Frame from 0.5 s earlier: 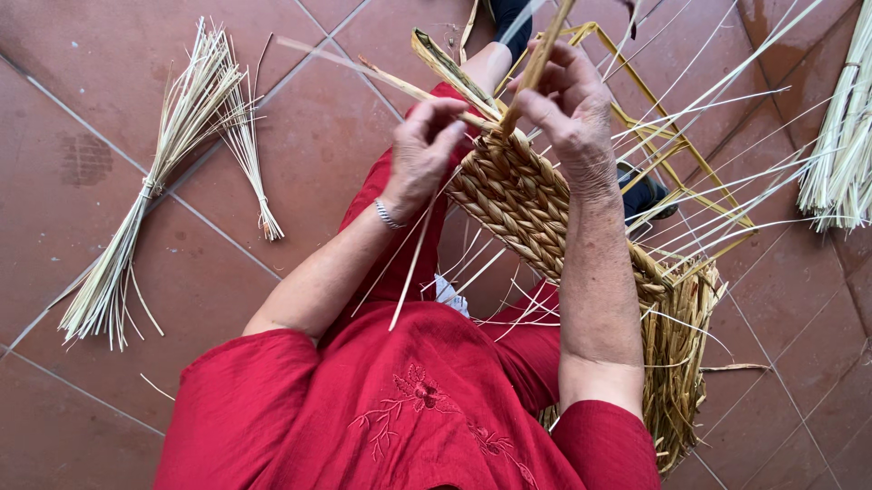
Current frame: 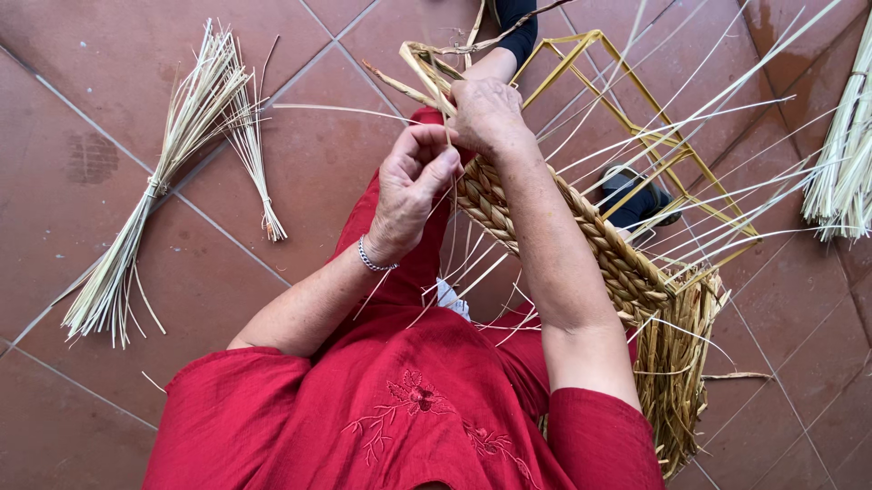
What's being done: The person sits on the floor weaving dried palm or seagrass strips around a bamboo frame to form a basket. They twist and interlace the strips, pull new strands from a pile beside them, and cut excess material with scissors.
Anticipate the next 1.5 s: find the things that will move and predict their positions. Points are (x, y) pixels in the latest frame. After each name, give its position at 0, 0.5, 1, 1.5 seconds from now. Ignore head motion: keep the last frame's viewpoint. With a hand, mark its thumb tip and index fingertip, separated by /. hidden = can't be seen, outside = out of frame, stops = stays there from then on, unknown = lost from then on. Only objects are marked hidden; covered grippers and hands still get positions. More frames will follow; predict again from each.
brown seagrass weaving strands: (456, 68) (568, 72) (551, 66) (457, 71)
left hand: (452, 153)/(453, 136) (470, 95)/(469, 89) (487, 130)/(484, 124) (484, 147)/(500, 129)
right hand: (450, 116)/(458, 102) (538, 100)/(550, 53) (524, 78)/(546, 19) (448, 10)/(447, 19)

